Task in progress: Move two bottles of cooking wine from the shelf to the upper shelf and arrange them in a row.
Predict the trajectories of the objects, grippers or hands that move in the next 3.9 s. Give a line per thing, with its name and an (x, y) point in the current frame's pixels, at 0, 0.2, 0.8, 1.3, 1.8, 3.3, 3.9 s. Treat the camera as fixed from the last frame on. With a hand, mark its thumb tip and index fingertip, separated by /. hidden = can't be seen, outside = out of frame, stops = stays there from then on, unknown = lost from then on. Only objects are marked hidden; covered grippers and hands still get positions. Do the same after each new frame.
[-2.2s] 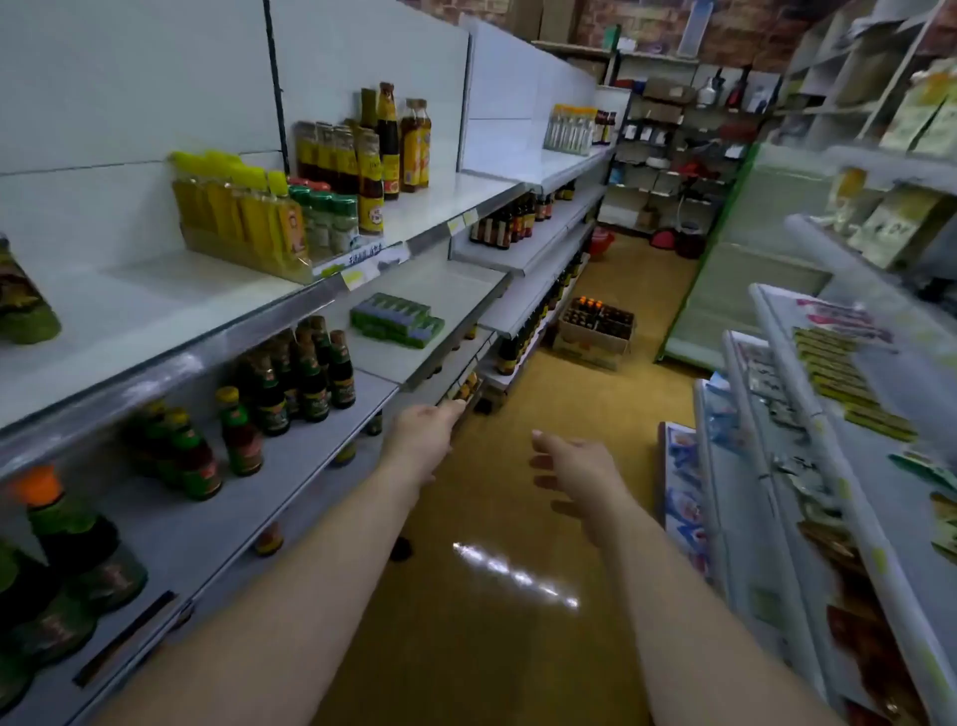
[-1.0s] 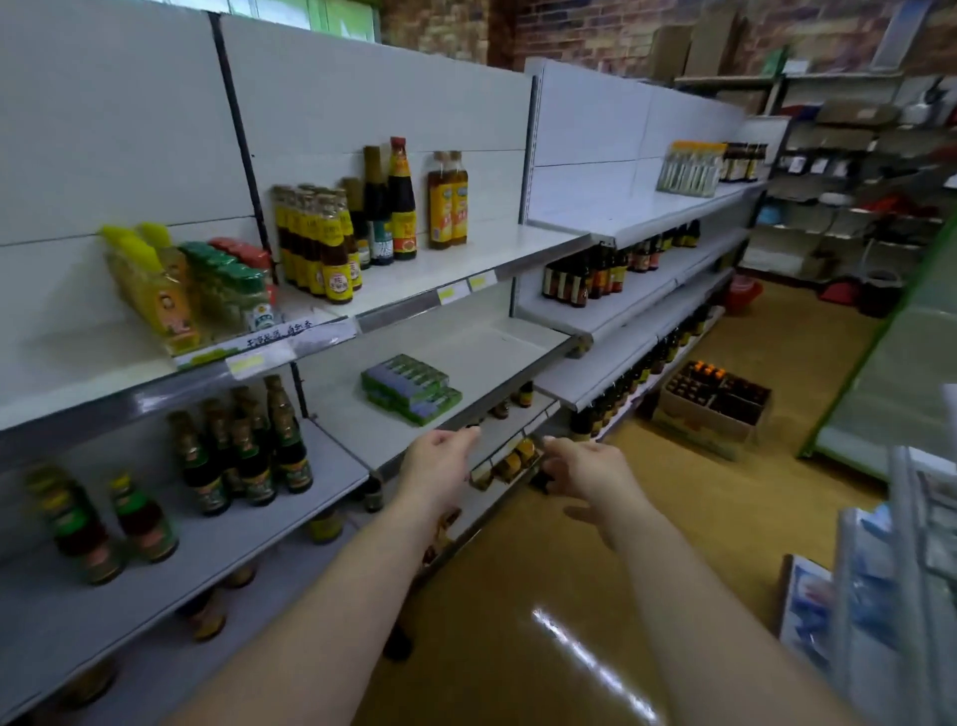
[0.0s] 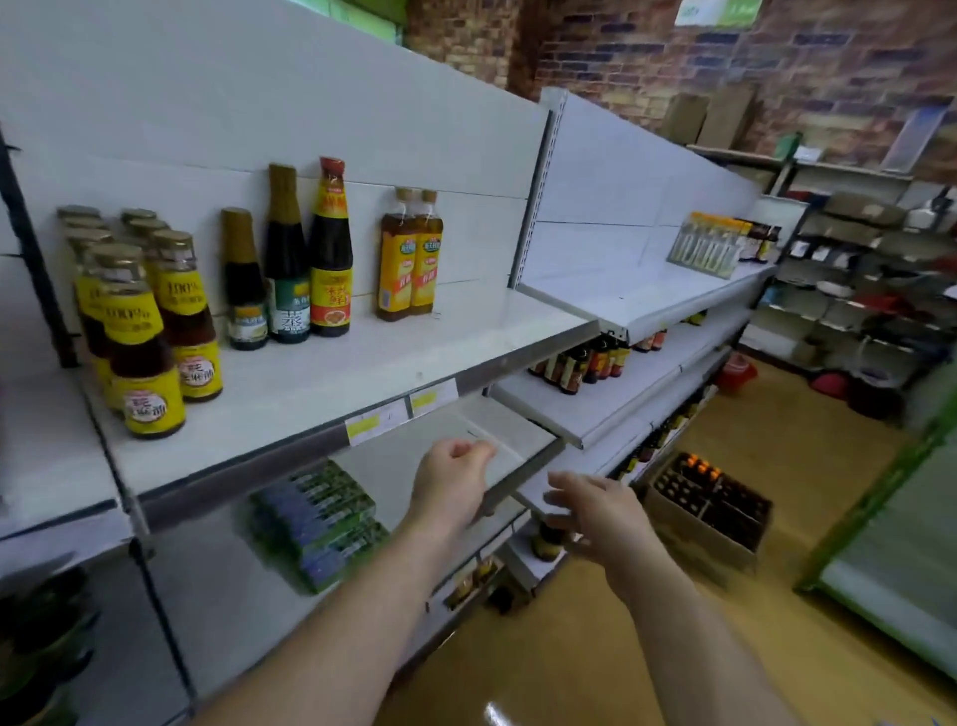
yellow-labelled cooking wine bottle: (396, 260) (396, 260) (396, 260) (396, 260) (396, 260) (398, 262) (422, 258)
yellow-labelled cooking wine bottle: (425, 259) (425, 259) (425, 259) (425, 259) (425, 259) (429, 258) (456, 259)
left hand: (489, 438)/(487, 452) (478, 394)/(477, 409) (522, 311)/(515, 320) (518, 286)/(513, 292) (441, 250)/(435, 255) (412, 238)/(381, 229) (430, 238)/(418, 227)
right hand: (553, 471)/(549, 483) (532, 422)/(528, 433) (562, 328)/(556, 340) (556, 289)/(548, 298) (489, 248)/(486, 257) (430, 242)/(427, 235) (453, 243)/(452, 233)

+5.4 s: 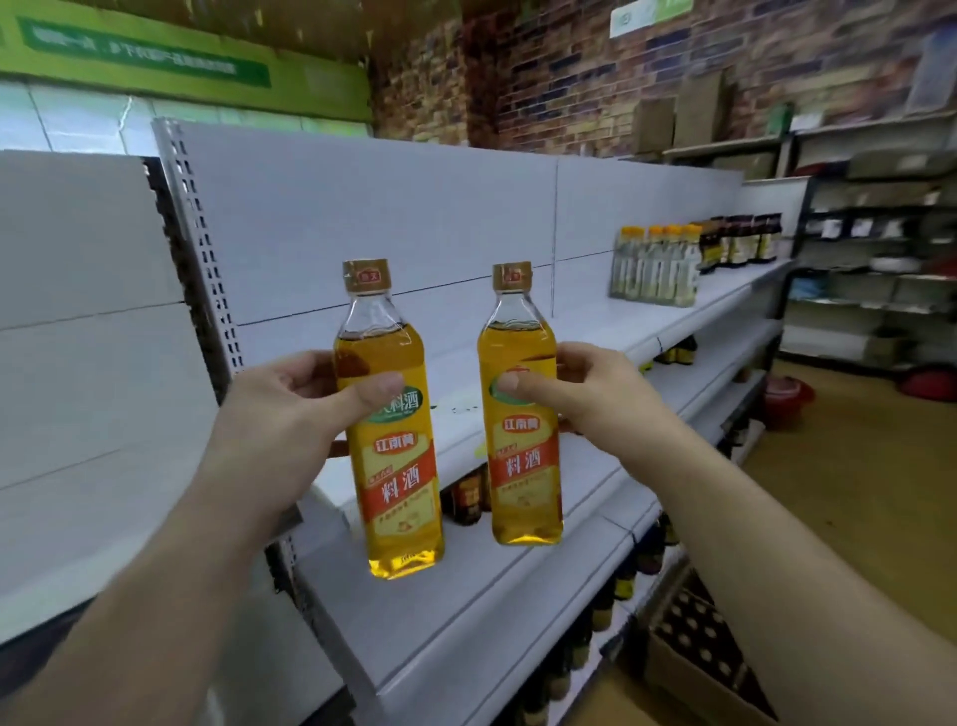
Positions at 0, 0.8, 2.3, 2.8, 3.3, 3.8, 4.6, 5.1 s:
yellow-labelled cooking wine bottle: (386, 434) (448, 347) (364, 339) (327, 346) (312, 349) (302, 355) (289, 352) (286, 350)
yellow-labelled cooking wine bottle: (520, 419) (524, 327) (412, 323) (370, 333) (356, 336) (349, 342) (329, 340) (323, 339)
left hand: (401, 385)/(384, 363) (459, 338)/(444, 318) (358, 315)/(341, 308) (324, 325)/(309, 316) (310, 328)/(295, 319) (320, 364)/(286, 352) (303, 366)/(280, 368) (301, 365)/(278, 372)
right hand: (504, 380)/(507, 365) (524, 314)/(519, 309) (399, 313)/(393, 309) (357, 325)/(352, 320) (342, 329)/(339, 320) (350, 363)/(351, 341) (335, 362)/(335, 350) (331, 361)/(329, 353)

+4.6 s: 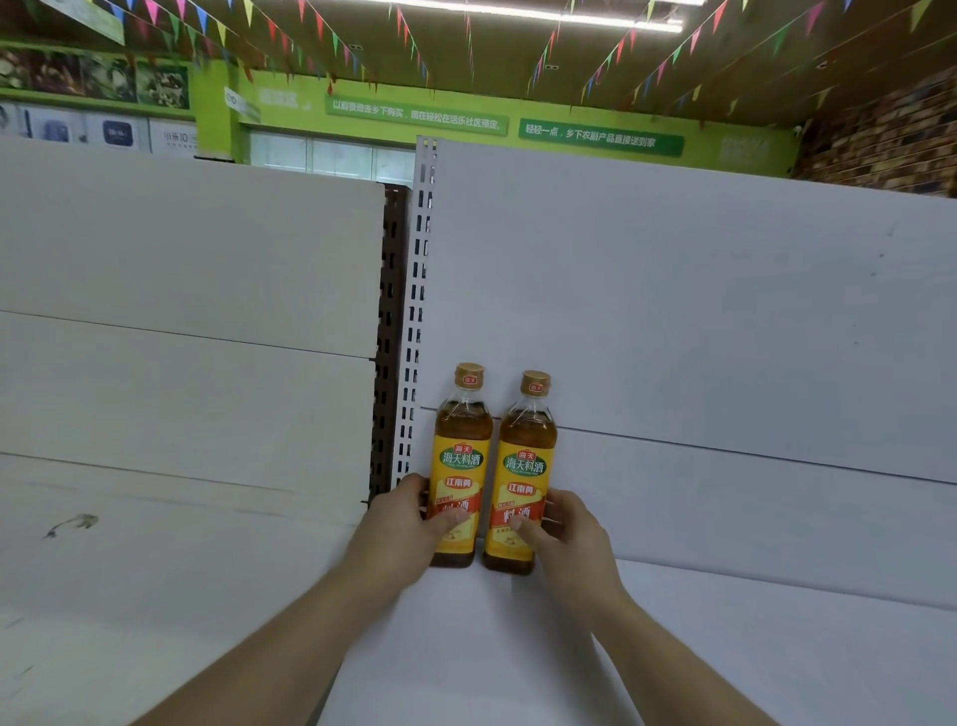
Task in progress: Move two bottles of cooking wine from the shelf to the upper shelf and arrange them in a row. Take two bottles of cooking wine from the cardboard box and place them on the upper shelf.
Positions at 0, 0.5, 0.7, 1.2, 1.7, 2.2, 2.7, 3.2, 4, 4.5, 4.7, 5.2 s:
left hand: (466, 502)/(445, 485) (467, 497)/(442, 488) (466, 496)/(444, 486) (465, 502)/(437, 489) (494, 512)/(481, 526) outside unknown
right hand: (516, 515)/(532, 492) (513, 510)/(522, 492) (510, 508)/(520, 490) (507, 512)/(529, 500) (558, 539)/(572, 544) outside unknown

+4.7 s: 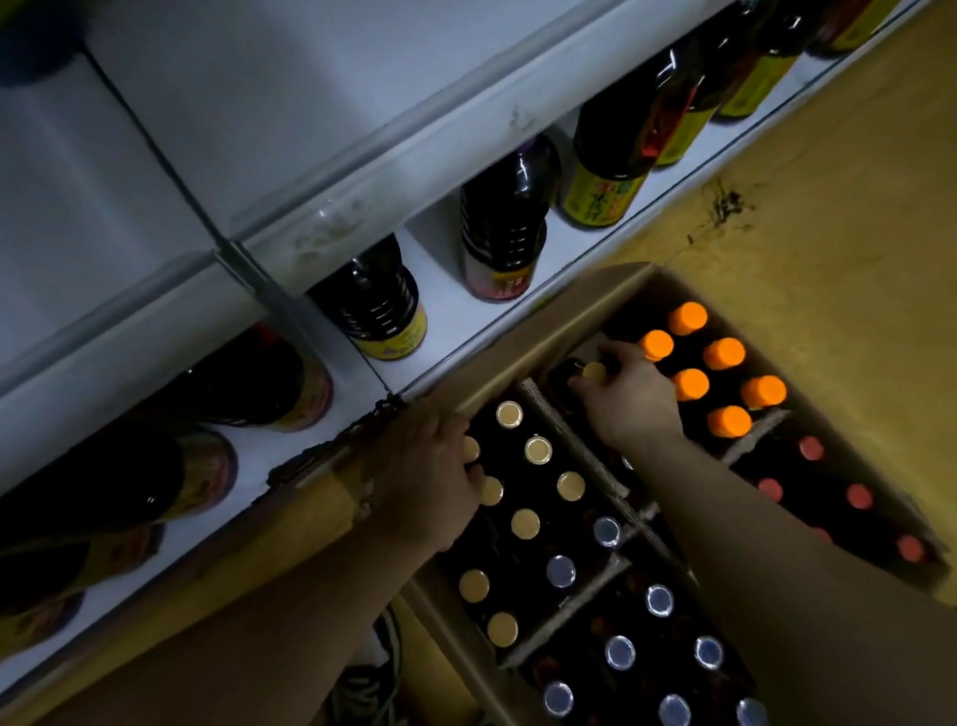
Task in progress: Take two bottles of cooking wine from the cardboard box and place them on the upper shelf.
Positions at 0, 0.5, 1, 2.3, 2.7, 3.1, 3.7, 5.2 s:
yellow-labelled cooking wine bottle: (589, 379) (587, 379) (580, 397) hidden hidden hidden hidden hidden
left hand: (479, 462)/(468, 426) (426, 533)/(418, 499) (416, 548)/(412, 504) unknown
right hand: (576, 374)/(601, 344) (571, 384)/(594, 364) (566, 401)/(587, 388) unknown

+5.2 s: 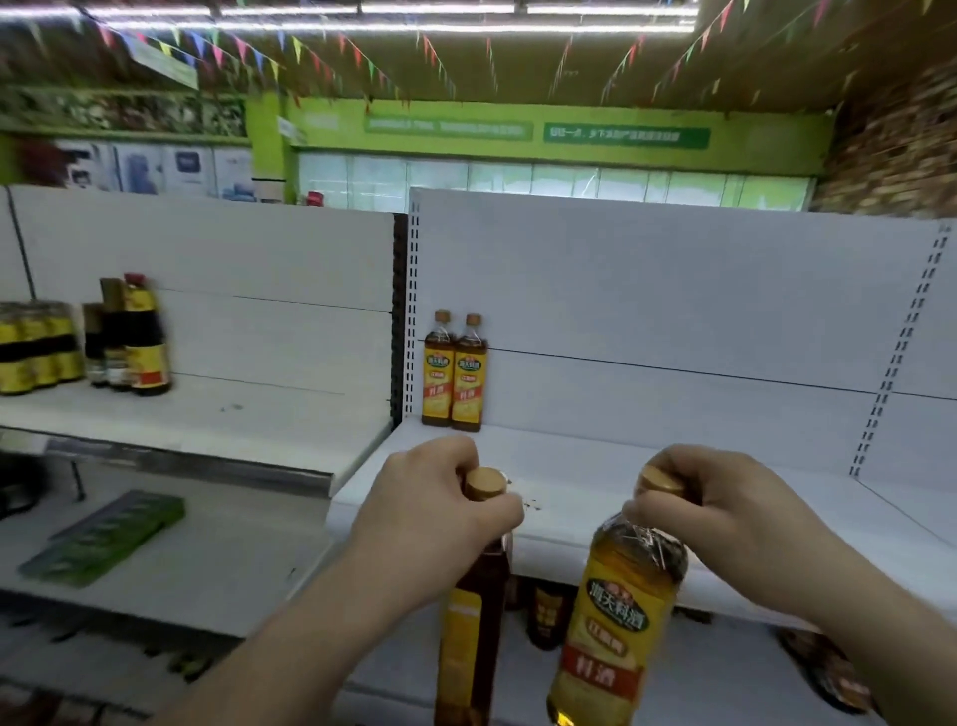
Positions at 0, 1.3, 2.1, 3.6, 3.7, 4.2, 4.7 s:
yellow-labelled cooking wine bottle: (473, 621) (504, 410) (493, 410) (499, 408) stops
yellow-labelled cooking wine bottle: (621, 614) (596, 408) (546, 405) stops
left hand: (517, 488)/(476, 495) (523, 321)/(495, 332) (511, 340)/(490, 348) (529, 434)/(482, 406) (527, 447)/(491, 409) (510, 449)/(492, 421) (514, 441)/(486, 420)
right hand: (626, 503)/(665, 519) (595, 345)/(607, 352) (553, 356)/(558, 360) (547, 435)/(562, 421) stops

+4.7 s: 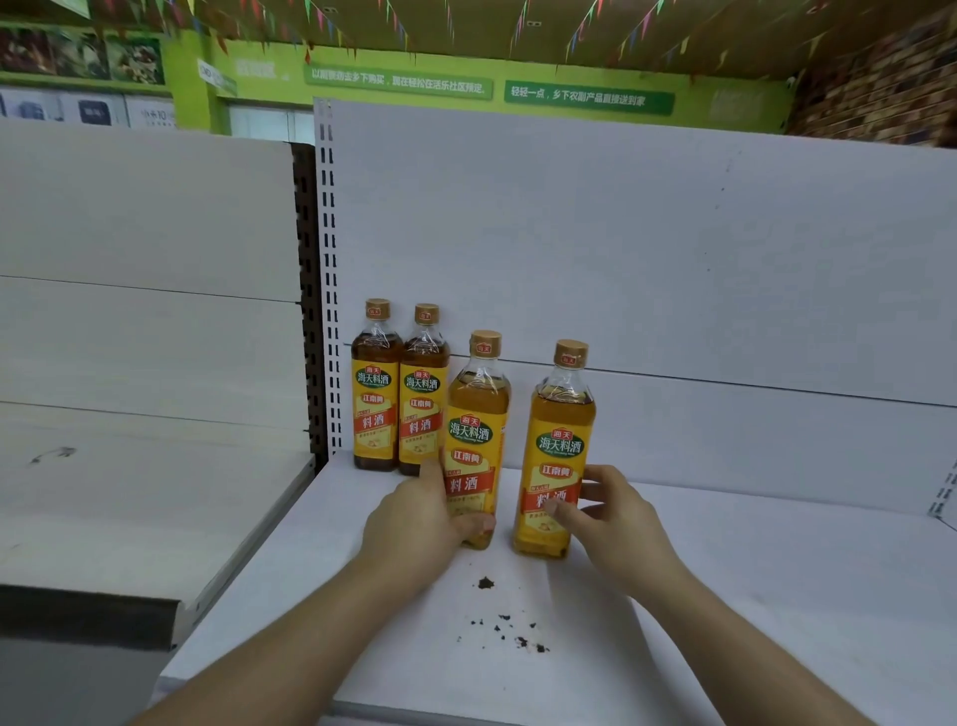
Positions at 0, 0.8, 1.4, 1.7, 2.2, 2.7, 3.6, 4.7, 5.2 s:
yellow-labelled cooking wine bottle: (474, 448) (485, 434) (479, 420) (476, 412) (474, 406) (473, 403) (471, 400) (471, 400) hidden
yellow-labelled cooking wine bottle: (555, 457) (542, 439) (529, 423) (524, 415) (521, 408) (518, 404) (519, 406) (519, 406) hidden
left hand: (495, 513)/(448, 474) (479, 491)/(456, 471) (464, 462)/(454, 465) (460, 453)/(452, 463) (459, 446)/(447, 458) (452, 443)/(446, 460) (471, 449)/(463, 455) outside unknown
right hand: (547, 493)/(570, 464) (535, 483)/(558, 450) (524, 467)/(543, 449) (520, 458)/(538, 451) (518, 451)/(534, 441) (518, 451)/(528, 442) (518, 461)/(526, 473) outside unknown

